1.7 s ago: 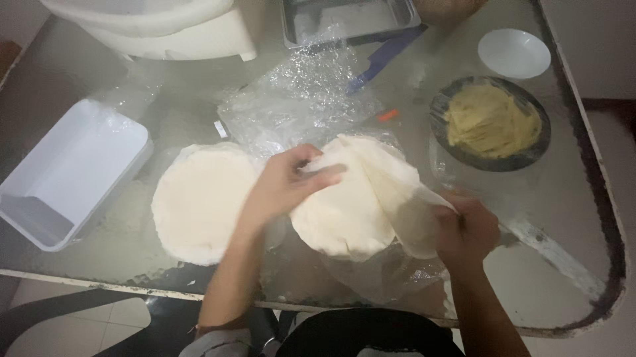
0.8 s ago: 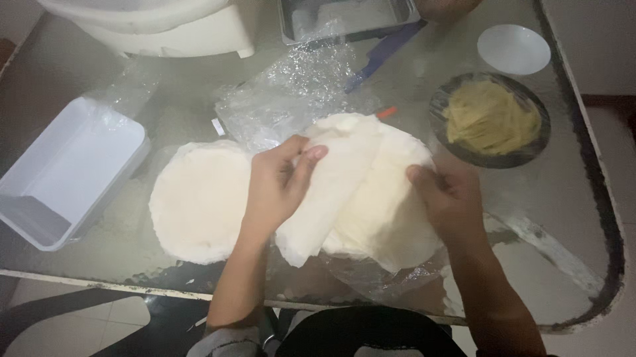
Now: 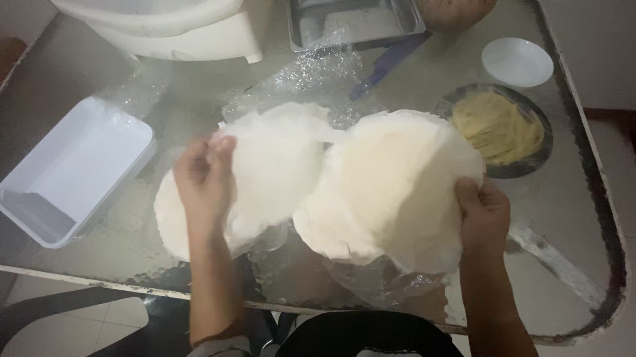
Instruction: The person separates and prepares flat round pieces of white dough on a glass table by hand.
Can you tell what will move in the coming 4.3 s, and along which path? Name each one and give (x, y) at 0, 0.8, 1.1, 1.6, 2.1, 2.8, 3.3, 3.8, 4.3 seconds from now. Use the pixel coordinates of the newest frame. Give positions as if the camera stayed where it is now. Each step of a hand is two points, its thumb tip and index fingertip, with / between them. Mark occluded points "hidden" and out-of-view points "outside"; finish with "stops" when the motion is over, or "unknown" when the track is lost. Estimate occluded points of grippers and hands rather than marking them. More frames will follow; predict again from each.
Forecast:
thin round white dough sheet: (272, 171) (240, 165) (292, 185) (350, 197) (372, 200) (368, 212) (365, 197) (382, 217) (359, 216)
small stack of round dough sheets: (405, 188) (355, 208) (364, 203) stops
left hand: (228, 142)/(233, 143) (227, 118)/(225, 125) (291, 161)/(294, 154) (349, 154)/(343, 141) (376, 204)/(371, 195) (373, 218)/(363, 202) (338, 187)/(335, 198) (363, 216)/(363, 201) (362, 174)/(357, 187)
right hand: (461, 180)/(452, 176) (398, 185)/(402, 180) (391, 188)/(380, 174) (397, 187)/(390, 192) (392, 204)/(392, 211) (382, 207)/(384, 199) (407, 197)/(395, 197) (396, 185)/(393, 176) (396, 183)/(390, 191)

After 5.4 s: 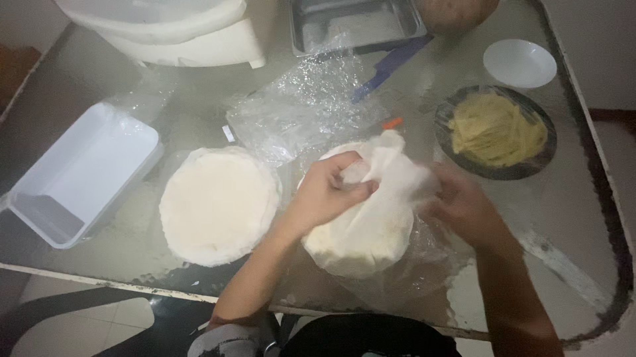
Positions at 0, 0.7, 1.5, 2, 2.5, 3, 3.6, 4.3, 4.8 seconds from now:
thin round white dough sheet: (376, 193) (359, 192) (301, 154) (254, 185) (231, 190) (228, 195) hidden hidden hidden
thin round white dough sheet: (402, 188) (392, 193) (425, 183) (439, 196) (407, 200) (339, 199) (227, 199) (220, 201) (220, 201)
small stack of round dough sheets: (356, 216) (356, 216) (356, 216) (356, 216) (356, 216) (356, 216) (356, 216) (327, 204) (339, 203)
left hand: (374, 184)/(366, 178) (343, 160)/(346, 159) (248, 153)/(256, 157) (238, 155)/(244, 157) (189, 161)/(194, 172) (187, 196)/(169, 186) (180, 203)/(178, 200) (294, 236)/(288, 242) (310, 228)/(305, 230)
right hand: (418, 198)/(414, 188) (412, 167)/(408, 183) (480, 159)/(469, 166) (475, 156)/(473, 182) (418, 174)/(433, 190) (322, 184)/(330, 185) (231, 153)/(237, 153) (324, 269)/(320, 238) (336, 247)/(334, 242)

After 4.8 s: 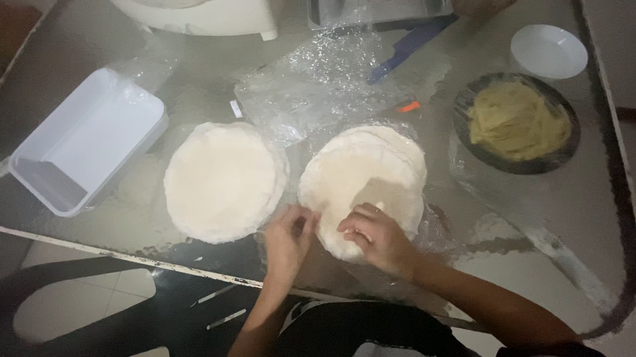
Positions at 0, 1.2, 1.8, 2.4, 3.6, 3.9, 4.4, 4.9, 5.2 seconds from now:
small stack of round dough sheets: (360, 198) (373, 200) (368, 204) (378, 209) (405, 207) (414, 206) (408, 209) (410, 206) (409, 204)
thin round white dough sheet: hidden hidden hidden hidden (371, 210) (384, 210) (361, 207) (354, 201) (379, 187)
left hand: (316, 216)/(311, 218) (377, 217)/(367, 192) (364, 207)/(366, 202) (372, 218)/(372, 213) (382, 172)/(377, 169) (395, 175)/(378, 156) (355, 162)/(356, 175) (336, 160)/(344, 162) (373, 163)/(364, 153)
right hand: (343, 237)/(342, 232) (377, 208)/(375, 212) (369, 207)/(369, 210) (374, 212)/(369, 201) (409, 195)/(410, 171) (416, 182)/(417, 175) (434, 180)/(427, 187) (456, 180)/(456, 198) (423, 205)/(431, 203)

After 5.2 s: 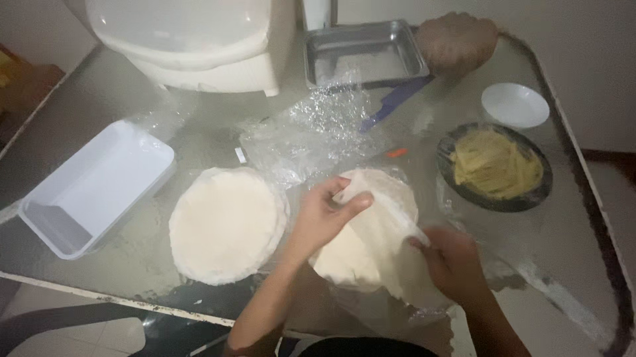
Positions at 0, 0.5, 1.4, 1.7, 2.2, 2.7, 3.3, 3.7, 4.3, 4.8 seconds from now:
small stack of round dough sheets: (399, 238) (395, 238) (415, 245) (422, 248) (426, 242) (444, 235) (459, 220) (451, 221) (443, 210) (408, 233)
thin round white dough sheet: (373, 223) (363, 240) (386, 228) (388, 242) (361, 233) (337, 227) (262, 224) (228, 228) (232, 222) (230, 230)
left hand: (367, 201)/(359, 192) (379, 199)/(370, 191) (370, 198)/(363, 190) (400, 213)/(391, 208) (342, 191)/(343, 196) (295, 187)/(300, 193) (194, 201)/(202, 205) (183, 215)/(176, 218) (203, 187)/(203, 186) (184, 206)/(175, 198)
right hand: (413, 240)/(421, 239) (398, 224)/(420, 226) (424, 238)/(428, 233) (410, 230)/(427, 218) (455, 228)/(454, 227) (487, 227)/(482, 222) (510, 220)/(514, 212) (484, 213)/(477, 212) (473, 207)/(461, 200) (431, 219)/(424, 214)

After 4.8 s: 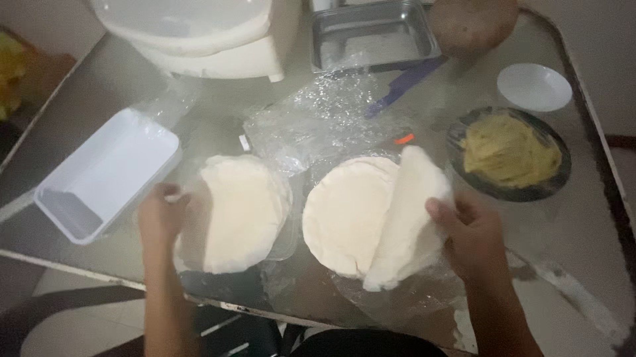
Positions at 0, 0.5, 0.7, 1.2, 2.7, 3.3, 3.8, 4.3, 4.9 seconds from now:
small stack of round dough sheets: (409, 218) (357, 210) (356, 212) (354, 208) (366, 205) (378, 197) (346, 216) (347, 220) (350, 219)
left hand: (183, 191)/(174, 183) (350, 224)/(337, 203) (362, 221)/(353, 207) (366, 235)/(343, 221) (364, 233)/(352, 226) (329, 204)/(333, 181) (290, 213)/(303, 221) (335, 237)/(329, 227) (325, 218)/(331, 207)
right hand: (434, 204)/(428, 198) (379, 206)/(373, 210) (381, 206)/(374, 205) (370, 216)/(366, 214) (383, 220)/(376, 221) (400, 230)/(399, 236) (386, 267)/(386, 284) (373, 241)/(366, 251) (349, 254)/(351, 237)

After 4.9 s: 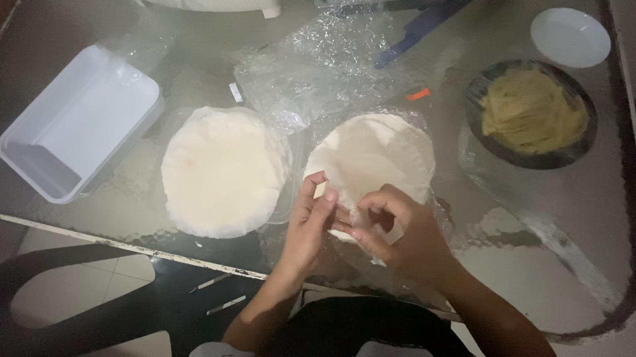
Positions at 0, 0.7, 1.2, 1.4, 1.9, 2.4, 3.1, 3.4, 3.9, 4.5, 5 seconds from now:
small stack of round dough sheets: (360, 193) (370, 205) (374, 206) (376, 203) (369, 197) (379, 174) (397, 195) (413, 192) (414, 176) (413, 187) (405, 205)
left hand: (332, 192)/(338, 178) (369, 218)/(368, 215) (360, 201)/(361, 203) (364, 207)/(361, 207) (373, 193)/(367, 188) (330, 160)/(343, 186) (405, 166)/(399, 147) (385, 158)/(378, 151) (343, 153)/(338, 146) (421, 174)/(417, 165) (372, 154)/(370, 152)
right hand: (358, 232)/(361, 214) (376, 207)/(387, 208) (376, 204)/(387, 198) (371, 199)/(390, 208) (372, 200)/(379, 209) (421, 185)/(415, 200) (424, 188)/(430, 167) (449, 176)/(441, 181) (479, 185)/(469, 188) (424, 200)/(447, 166) (449, 179)/(444, 186)

